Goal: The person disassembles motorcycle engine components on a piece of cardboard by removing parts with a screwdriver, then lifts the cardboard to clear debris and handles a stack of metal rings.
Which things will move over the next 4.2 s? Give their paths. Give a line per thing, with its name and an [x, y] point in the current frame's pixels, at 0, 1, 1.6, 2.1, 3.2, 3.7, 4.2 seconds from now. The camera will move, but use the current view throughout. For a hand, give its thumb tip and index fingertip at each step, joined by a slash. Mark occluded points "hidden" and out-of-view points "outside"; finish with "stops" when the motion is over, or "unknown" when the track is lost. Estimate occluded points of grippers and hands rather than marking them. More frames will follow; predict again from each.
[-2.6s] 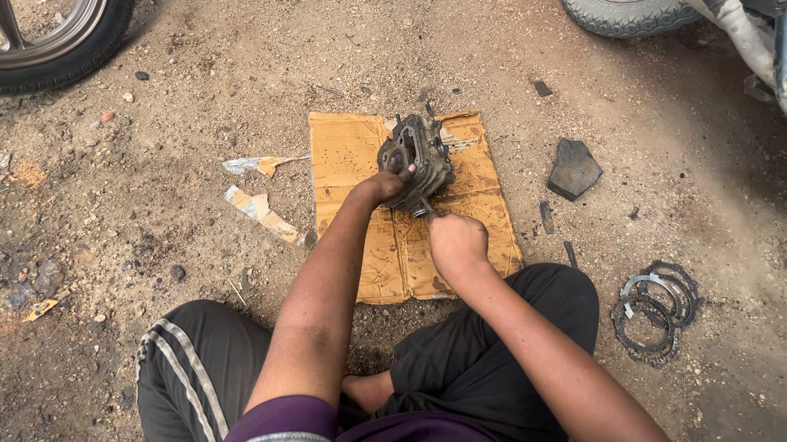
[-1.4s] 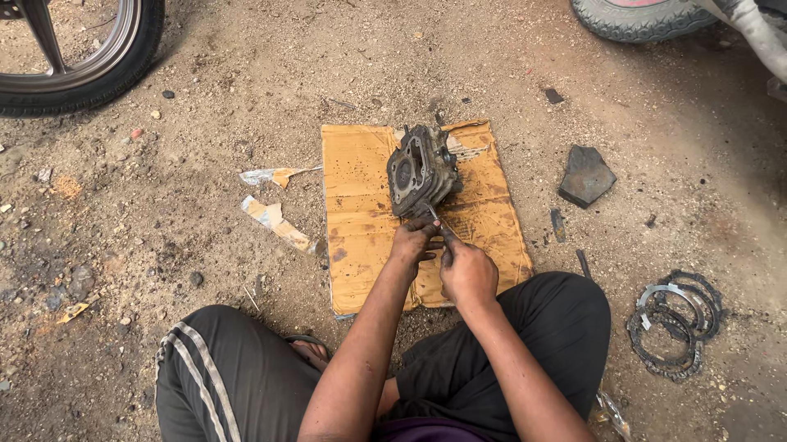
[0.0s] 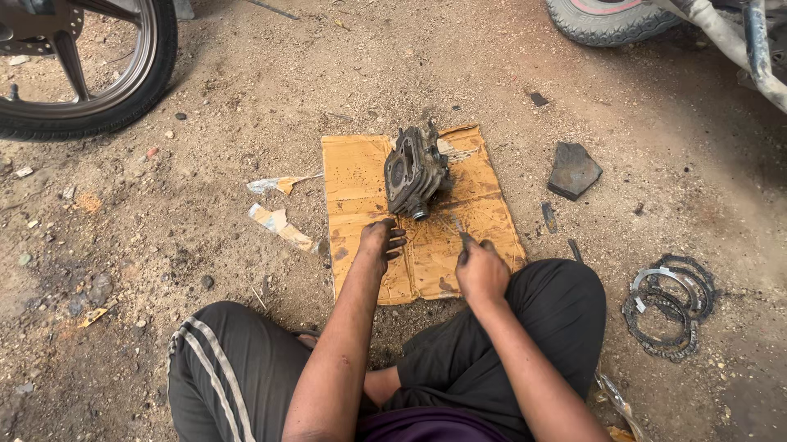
green-handled screwdriver: [465, 237] [486, 238] [484, 238] [459, 193] [457, 198] [475, 230] [471, 231]
left hand: [389, 223]/[393, 222] [428, 166]/[393, 142] [419, 160]/[398, 152] [428, 185]/[404, 165] [425, 187]/[401, 175] [430, 177]/[404, 179] [438, 166]/[406, 127]
right hand: [461, 254]/[460, 239] [464, 231]/[465, 227] [463, 231]/[464, 227] [452, 189]/[455, 173] [451, 197]/[453, 194] [473, 222]/[483, 225] [476, 221]/[478, 220]

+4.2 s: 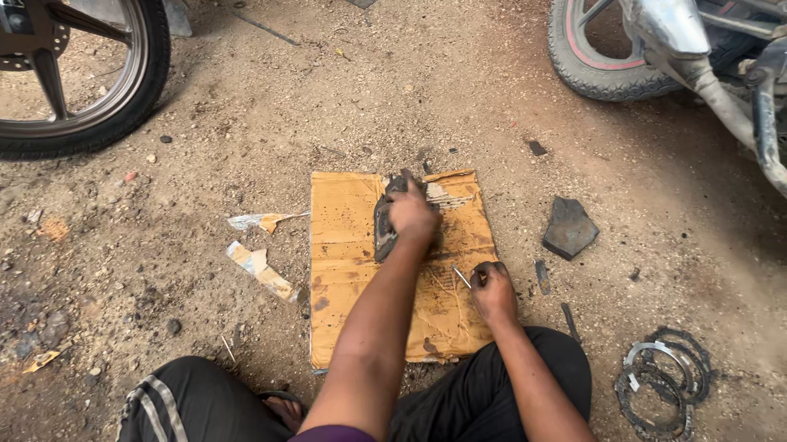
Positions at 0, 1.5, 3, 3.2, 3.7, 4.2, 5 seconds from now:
greasy metal cylinder head: [403, 215] [398, 216] [413, 255] [420, 262] [413, 259] [409, 252] [401, 244]
green-handled screwdriver: [470, 284] hidden [465, 294] [466, 299] [502, 275] [453, 316] [384, 301]
left hand: [436, 217]/[404, 173] [374, 250]/[347, 204] [413, 224]/[406, 235] [414, 232]/[412, 237] [397, 260]/[395, 239] [396, 296]/[398, 265] [382, 231]/[375, 242]
right hand: [475, 276]/[477, 275] [438, 235]/[422, 212] [486, 229]/[485, 229] [473, 292]/[477, 280] [489, 282]/[503, 271] [454, 326]/[463, 320] [379, 310]/[376, 291]

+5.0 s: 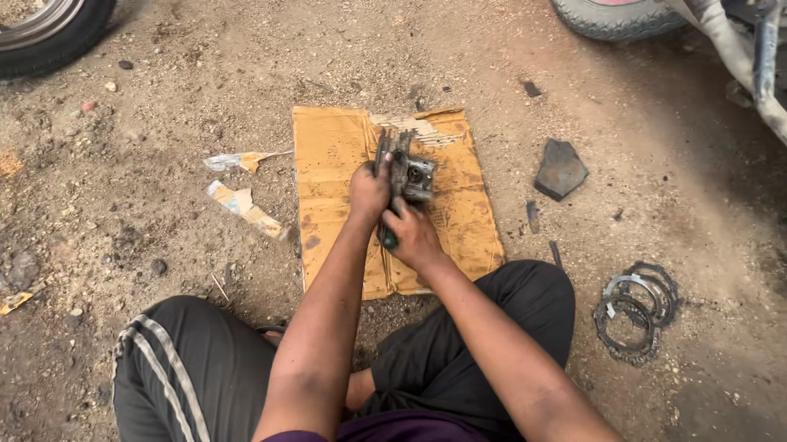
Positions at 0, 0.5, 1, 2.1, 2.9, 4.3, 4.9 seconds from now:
greasy metal cylinder head: [405, 174] [414, 149] [411, 155] [411, 156] [408, 157] stops
green-handled screwdriver: [390, 230] [400, 205] [399, 214] [404, 214] [408, 216] [429, 225] [433, 225]
left hand: [388, 160]/[378, 173] [399, 130]/[381, 136] [395, 135]/[376, 142] [395, 135]/[377, 143] [391, 138]/[385, 151] [401, 141]/[375, 148] [402, 143]/[379, 148]
right hand: [386, 237]/[383, 219] [398, 220]/[386, 189] [388, 223]/[390, 199] [402, 234]/[408, 210] [413, 240]/[416, 215] [429, 234]/[436, 219] [434, 233]/[439, 219]

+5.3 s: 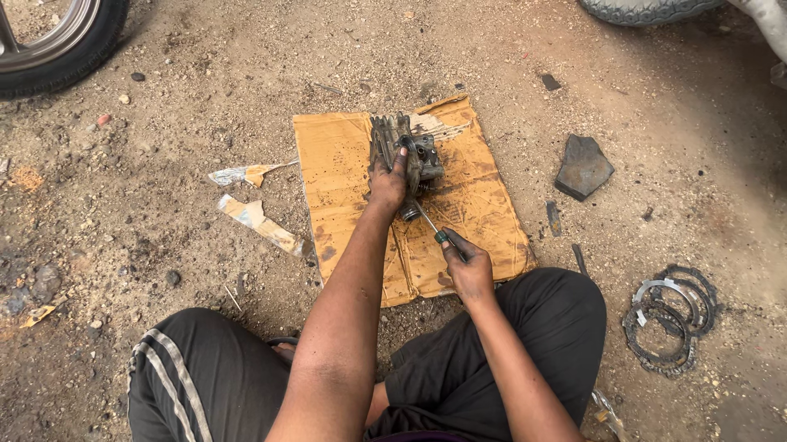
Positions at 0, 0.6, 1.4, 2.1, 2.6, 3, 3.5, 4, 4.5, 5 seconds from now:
green-handled screwdriver: [440, 236] [441, 242] [451, 214] [447, 214] [445, 213] [441, 244] [449, 231] [470, 227] [459, 237] [447, 218]
right hand: [443, 243]/[443, 231] [444, 251]/[443, 237] [477, 235]/[453, 212] [471, 233]/[445, 209] [465, 233]/[447, 212] [448, 260]/[443, 236] [456, 245]/[459, 233] [478, 240]/[483, 227] [460, 245]/[467, 237] [454, 226]/[451, 218]

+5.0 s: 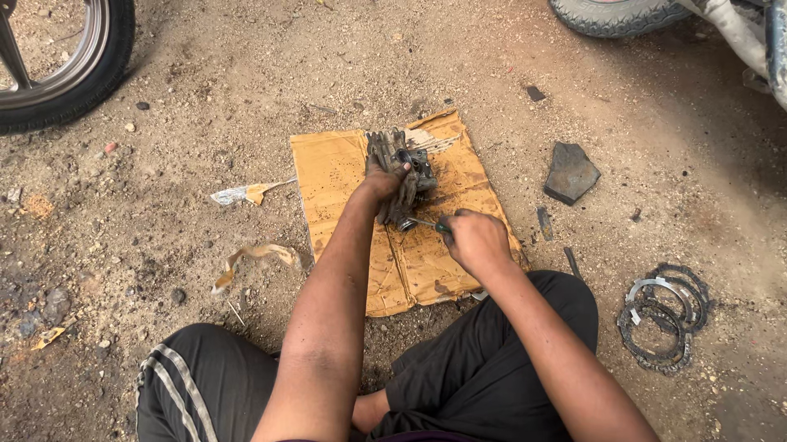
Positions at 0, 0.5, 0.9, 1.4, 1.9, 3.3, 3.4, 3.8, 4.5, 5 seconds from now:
green-handled screwdriver: [440, 227] [435, 249] [441, 217] [455, 226] [471, 235] [426, 249] [429, 253] [451, 241] [438, 248] [425, 245]
left hand: [409, 167]/[367, 154] [419, 164]/[377, 155] [423, 162]/[378, 151] [427, 162]/[381, 147] [429, 161]/[390, 147] [427, 161]/[381, 154] [427, 161]/[382, 156] [427, 162]/[380, 153] [425, 160]/[377, 149] [419, 164]/[373, 154]
right hand: [447, 234]/[444, 227] [443, 267]/[438, 240] [463, 223]/[458, 221] [410, 262]/[410, 259] [471, 246]/[472, 226] [428, 279]/[432, 243] [425, 272]/[434, 241] [451, 253]/[450, 236] [427, 247]/[430, 235] [416, 244]/[420, 233]

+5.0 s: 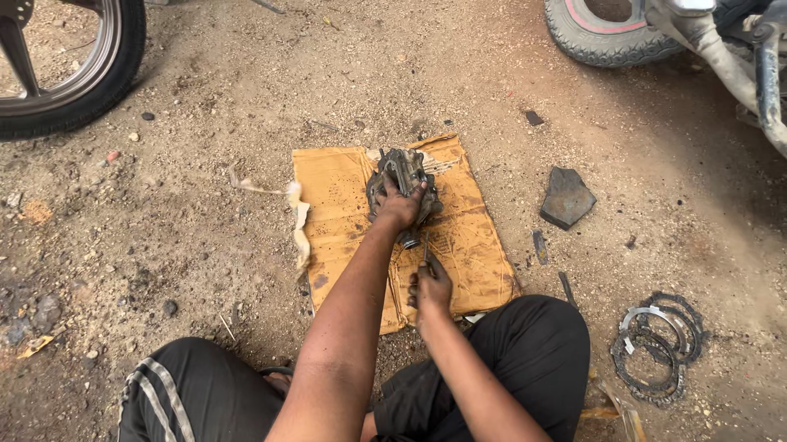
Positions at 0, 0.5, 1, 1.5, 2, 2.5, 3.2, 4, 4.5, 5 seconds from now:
greasy metal cylinder head: [403, 192] [407, 191] [405, 191] [405, 189] [395, 190] [405, 197] [322, 214] [357, 234] [402, 194] [350, 187]
green-handled screwdriver: [428, 265] [451, 243] [448, 258] [449, 256] [441, 246] [427, 283] [451, 260] [447, 251] [465, 244] [459, 244]
left hand: [426, 184]/[379, 172] [428, 183]/[381, 173] [427, 185]/[379, 173] [428, 182]/[381, 170] [419, 182]/[372, 169] [424, 189]/[384, 179] [296, 230]/[280, 217] [375, 231]/[358, 206] [397, 156]/[400, 165] [293, 142]/[303, 157]
right hand: [419, 264]/[424, 252] [451, 252]/[444, 240] [445, 264]/[439, 250] [444, 263]/[442, 252] [439, 252]/[432, 242] [423, 289]/[420, 277] [448, 271]/[448, 255] [446, 254]/[440, 237] [462, 242]/[460, 234] [456, 245]/[452, 229]

